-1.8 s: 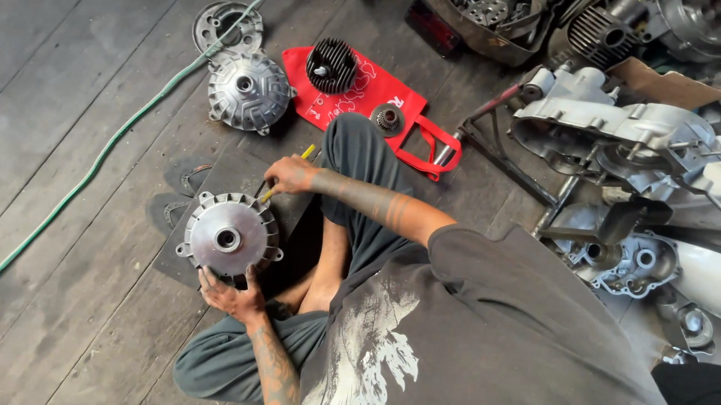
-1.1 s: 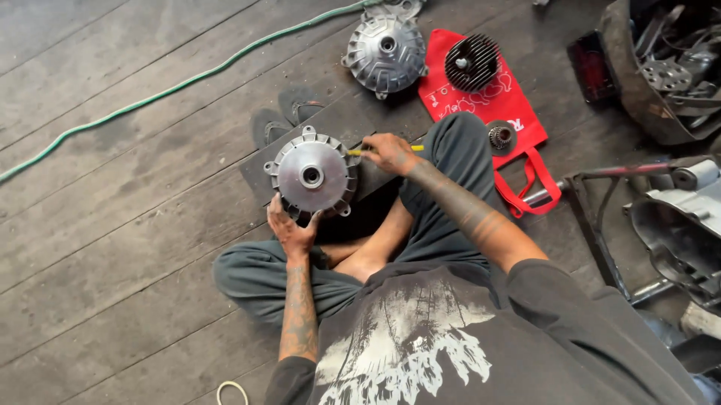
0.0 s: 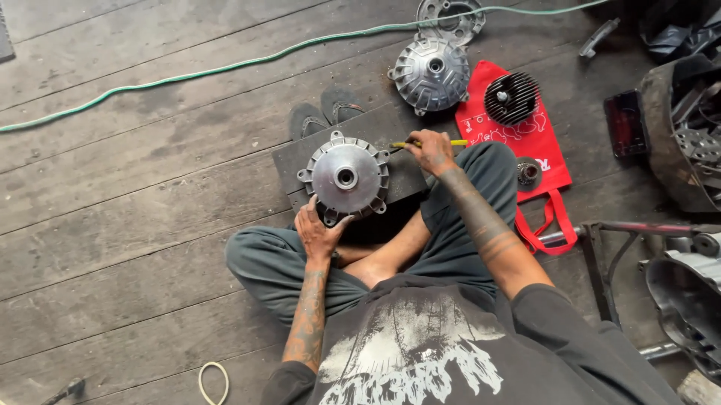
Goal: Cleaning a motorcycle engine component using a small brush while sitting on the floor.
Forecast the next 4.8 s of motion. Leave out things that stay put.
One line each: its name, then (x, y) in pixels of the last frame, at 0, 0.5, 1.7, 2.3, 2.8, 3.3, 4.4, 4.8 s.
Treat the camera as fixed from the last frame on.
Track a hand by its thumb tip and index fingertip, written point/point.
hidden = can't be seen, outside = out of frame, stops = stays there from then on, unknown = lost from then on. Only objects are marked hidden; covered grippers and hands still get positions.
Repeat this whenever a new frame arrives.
yellow-handled small brush: (429, 144) (430, 141) (422, 145) (420, 152) (416, 142) (422, 153) (426, 171) (422, 183)
right hand: (402, 149)/(405, 145) (401, 147)/(405, 144) (400, 149)/(403, 148) (397, 156)/(399, 155) (393, 153)/(397, 150) (398, 163)/(402, 162) (403, 176)/(405, 175) (399, 187)/(402, 188)

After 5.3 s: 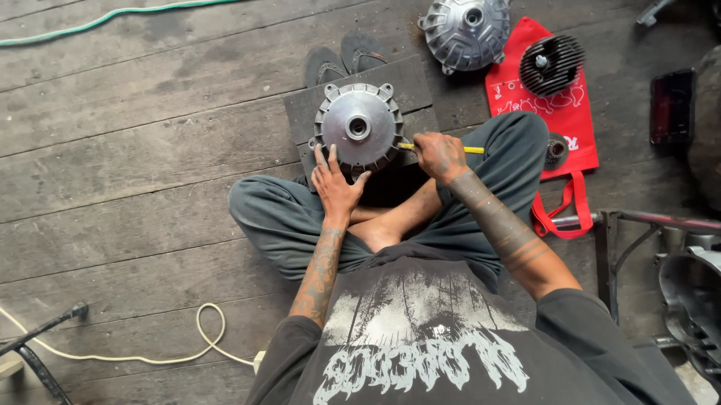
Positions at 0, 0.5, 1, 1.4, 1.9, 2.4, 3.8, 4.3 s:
yellow-handled small brush: (440, 147) (440, 147) (437, 149) (434, 153) (432, 159) (439, 158) (427, 161) (433, 155)
left hand: (371, 175)/(332, 145) (374, 173)/(332, 145) (373, 173)/(334, 149) (369, 171)/(331, 148) (367, 169)/(333, 148) (368, 171)/(338, 149) (351, 166)/(334, 141) (355, 171)/(334, 148)
right hand: (413, 147)/(419, 148) (415, 147)/(421, 149) (410, 145)/(417, 147) (412, 147)/(420, 151) (409, 151)/(416, 154) (414, 152)/(421, 155) (401, 155)/(407, 157) (407, 151)/(414, 153)

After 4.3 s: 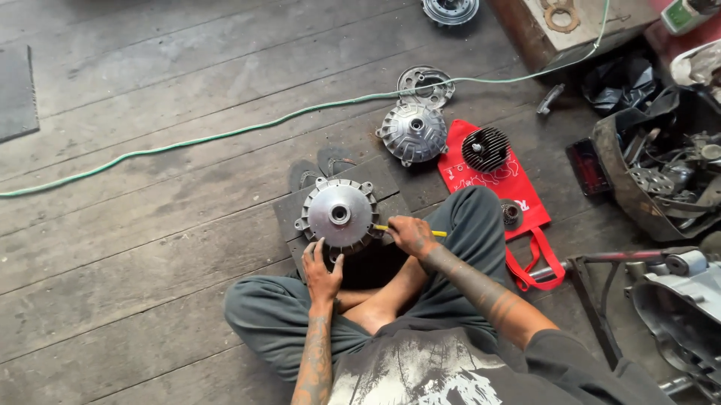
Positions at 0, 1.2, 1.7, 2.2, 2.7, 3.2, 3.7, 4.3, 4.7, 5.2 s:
yellow-handled small brush: (409, 231) (406, 220) (410, 228) (404, 239) (408, 234) (400, 254) (400, 245) (398, 246) (397, 253) (395, 253)
left hand: (343, 255)/(322, 237) (332, 249)/(319, 238) (333, 255)/(321, 244) (340, 252)/(325, 243) (342, 250)/(324, 241) (342, 252)/(315, 239) (331, 252)/(317, 241) (332, 251)/(319, 242) (337, 253)/(324, 244) (341, 255)/(333, 252)
right hand: (386, 231)/(393, 232) (385, 223)/(391, 223) (386, 227)/(390, 227) (381, 236)/(387, 236) (385, 233)/(391, 233) (377, 250)/(384, 251) (378, 237)/(386, 242) (378, 240)/(382, 239) (376, 247)/(381, 249) (373, 248)/(381, 247)

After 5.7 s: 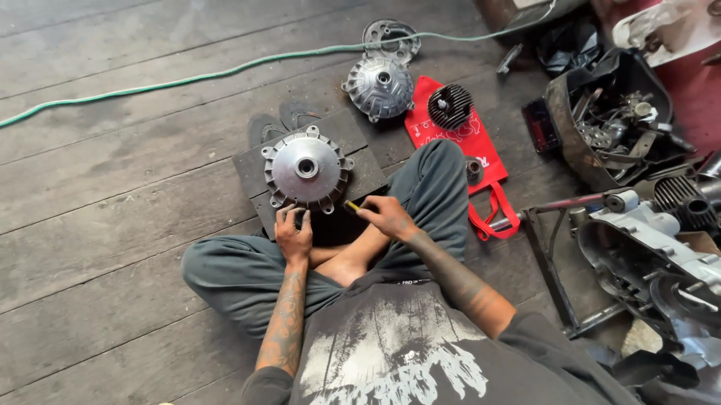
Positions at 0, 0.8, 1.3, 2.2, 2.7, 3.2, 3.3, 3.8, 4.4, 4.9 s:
yellow-handled small brush: (373, 217) (561, 245) (481, 173) (382, 83) (367, 94) (322, 138) (327, 120) (314, 118) (307, 122) (308, 130)
left hand: (309, 211)/(303, 210) (297, 251)/(295, 250) (274, 254)/(272, 251) (266, 122)/(266, 118) (266, 122)/(263, 119) (270, 139)/(267, 139) (271, 138)/(269, 139) (264, 135)/(265, 136) stops
right hand: (358, 212)/(359, 211) (562, 238)/(562, 231) unknown

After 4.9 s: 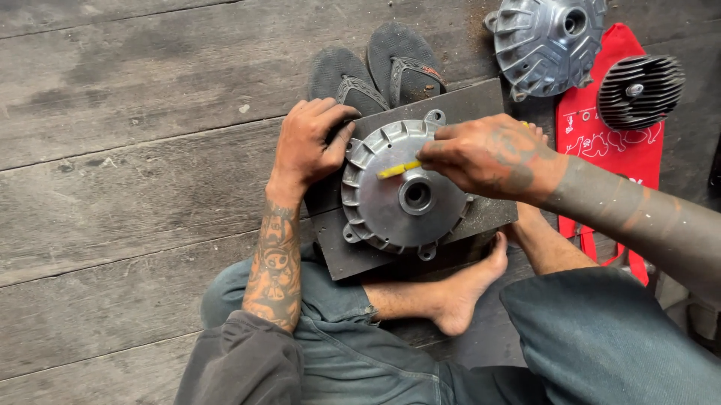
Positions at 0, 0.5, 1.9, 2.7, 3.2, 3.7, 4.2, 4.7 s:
yellow-handled small brush: (453, 152) (446, 160) (432, 189) (437, 173) (441, 180) (444, 203) (469, 205) (495, 164)
right hand: (427, 157)/(438, 158) (426, 171)/(433, 172) (420, 210)/(424, 211) (418, 196)/(437, 193) (425, 200)/(436, 197) (421, 218)/(429, 210) (459, 223)/(447, 214) (486, 169)/(482, 164)

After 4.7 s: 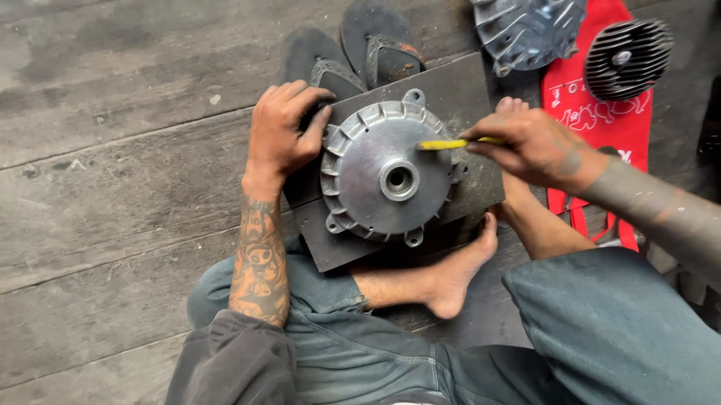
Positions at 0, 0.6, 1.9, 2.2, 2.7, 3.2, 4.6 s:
yellow-handled small brush: (479, 142) (443, 146) (425, 154) (424, 155) (431, 151) (417, 142) (419, 134)
right hand: (470, 147)/(466, 142) (443, 142)/(432, 136) (413, 168)/(411, 163) (415, 164)/(411, 161) (418, 164)/(412, 164) (450, 133)/(445, 123) (448, 123)/(448, 120)

